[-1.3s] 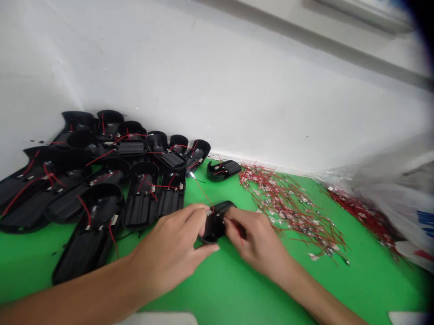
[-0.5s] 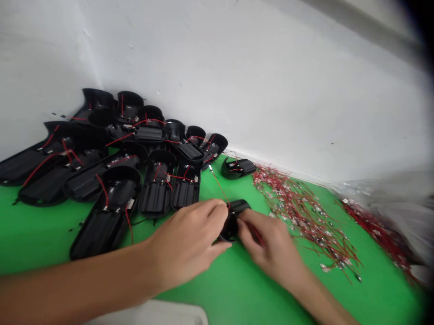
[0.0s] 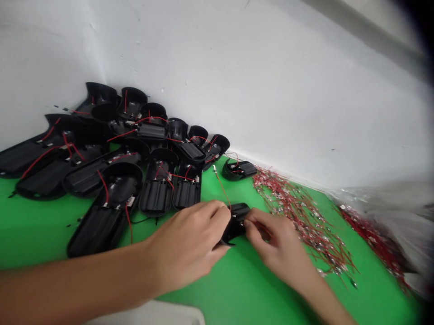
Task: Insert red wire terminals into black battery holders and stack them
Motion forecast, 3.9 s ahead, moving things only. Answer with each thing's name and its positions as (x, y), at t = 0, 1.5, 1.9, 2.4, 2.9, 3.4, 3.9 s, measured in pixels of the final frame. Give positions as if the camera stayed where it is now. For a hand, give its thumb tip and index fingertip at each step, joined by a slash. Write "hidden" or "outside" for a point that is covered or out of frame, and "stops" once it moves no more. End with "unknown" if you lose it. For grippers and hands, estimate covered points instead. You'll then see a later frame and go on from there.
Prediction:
red wire with terminal: (262, 231) (251, 232) (246, 222) (252, 225) (251, 237) (249, 237) (258, 228)
right hand: (247, 222)/(253, 238) (240, 224)/(241, 235) (243, 223)/(239, 228) (246, 221)/(241, 225) (240, 227)/(239, 238) (240, 230)/(240, 240) (250, 223)/(254, 241)

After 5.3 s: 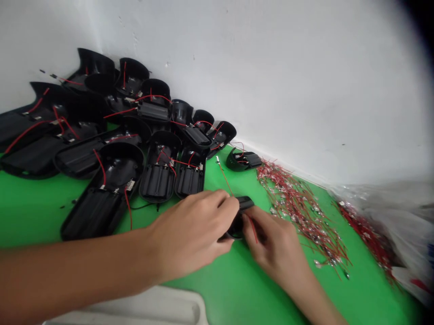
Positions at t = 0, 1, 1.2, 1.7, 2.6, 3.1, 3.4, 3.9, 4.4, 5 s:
red wire with terminal: (252, 227) (262, 224) (260, 225) (260, 227) (256, 232) (251, 234) (248, 232) (243, 228) (234, 222) (236, 218)
left hand: (227, 234)/(228, 223) (227, 235)/(231, 225) (228, 237)/(231, 227) (227, 240)/(230, 227) (229, 240)/(230, 227) (231, 236)/(230, 229) (229, 235)/(230, 228) (223, 225)/(223, 225) (220, 225)/(219, 223) (219, 220)/(218, 221)
right hand: (244, 220)/(244, 231) (248, 218)/(256, 235) (247, 220)/(254, 237) (247, 221)/(254, 238) (245, 221)/(244, 229) (245, 224)/(243, 233) (244, 225)/(245, 237) (248, 218)/(242, 217) (243, 235)/(237, 215) (261, 223)/(251, 214)

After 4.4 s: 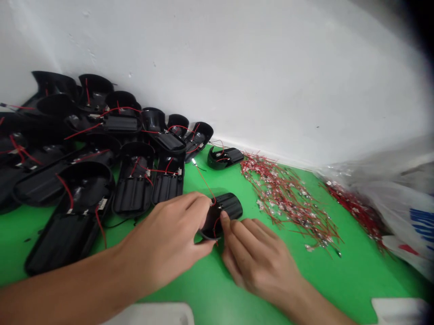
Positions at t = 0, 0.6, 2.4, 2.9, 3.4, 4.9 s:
black battery holder: (218, 215) (219, 213) (216, 229) (217, 229) (219, 227) (218, 223)
left hand: (203, 231)/(196, 230) (200, 226)/(195, 229) (206, 229)/(211, 254) (202, 230)/(207, 243) (210, 225)/(210, 242) (199, 230)/(217, 232)
right hand: (226, 237)/(218, 218) (241, 222)/(229, 215) (208, 250)/(210, 208) (207, 251)/(209, 211) (207, 251)/(210, 214) (207, 247)/(213, 213)

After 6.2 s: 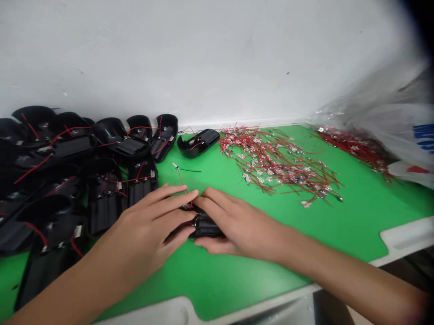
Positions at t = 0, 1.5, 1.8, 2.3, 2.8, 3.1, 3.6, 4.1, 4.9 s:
black battery holder: (199, 219) (196, 201) (196, 204) (201, 206) (204, 206) (205, 205) (205, 204) (204, 203) (200, 200)
red wire with terminal: hidden (191, 214) (193, 218) (199, 229) (202, 233) (203, 236) (201, 228) (201, 230) (196, 213)
left hand: (189, 222)/(195, 219) (185, 218)/(186, 195) (184, 223)/(189, 200) (193, 230)/(199, 209) (196, 231)/(201, 210) (197, 231)/(202, 215) (205, 229)/(201, 209) (210, 233)/(203, 205) (200, 225)/(195, 197)
right hand: (196, 245)/(192, 206) (206, 212)/(206, 162) (202, 211)/(204, 170) (202, 213)/(205, 175) (206, 213)/(207, 176) (206, 212)/(208, 177) (206, 210)/(208, 174) (206, 209)/(208, 174) (211, 205)/(207, 169)

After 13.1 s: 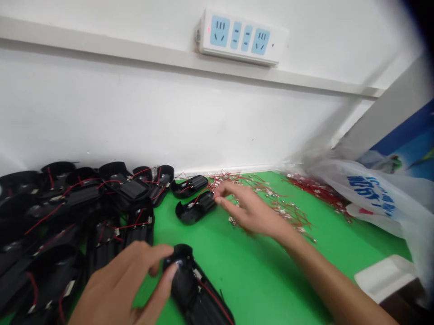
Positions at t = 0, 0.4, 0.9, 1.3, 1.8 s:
black battery holder: (197, 291) (197, 301) stops
red wire with terminal: (216, 195) (184, 252) (191, 237) (197, 238) (204, 258)
left hand: (167, 263)/(166, 249) (172, 256)/(177, 262) (172, 247)/(171, 258) (180, 252)/(177, 271) (179, 266)/(176, 291)
right hand: (218, 199)/(216, 202) (188, 251)/(188, 256) (182, 246)/(193, 245) (177, 261)/(194, 274) (186, 289)/(210, 288)

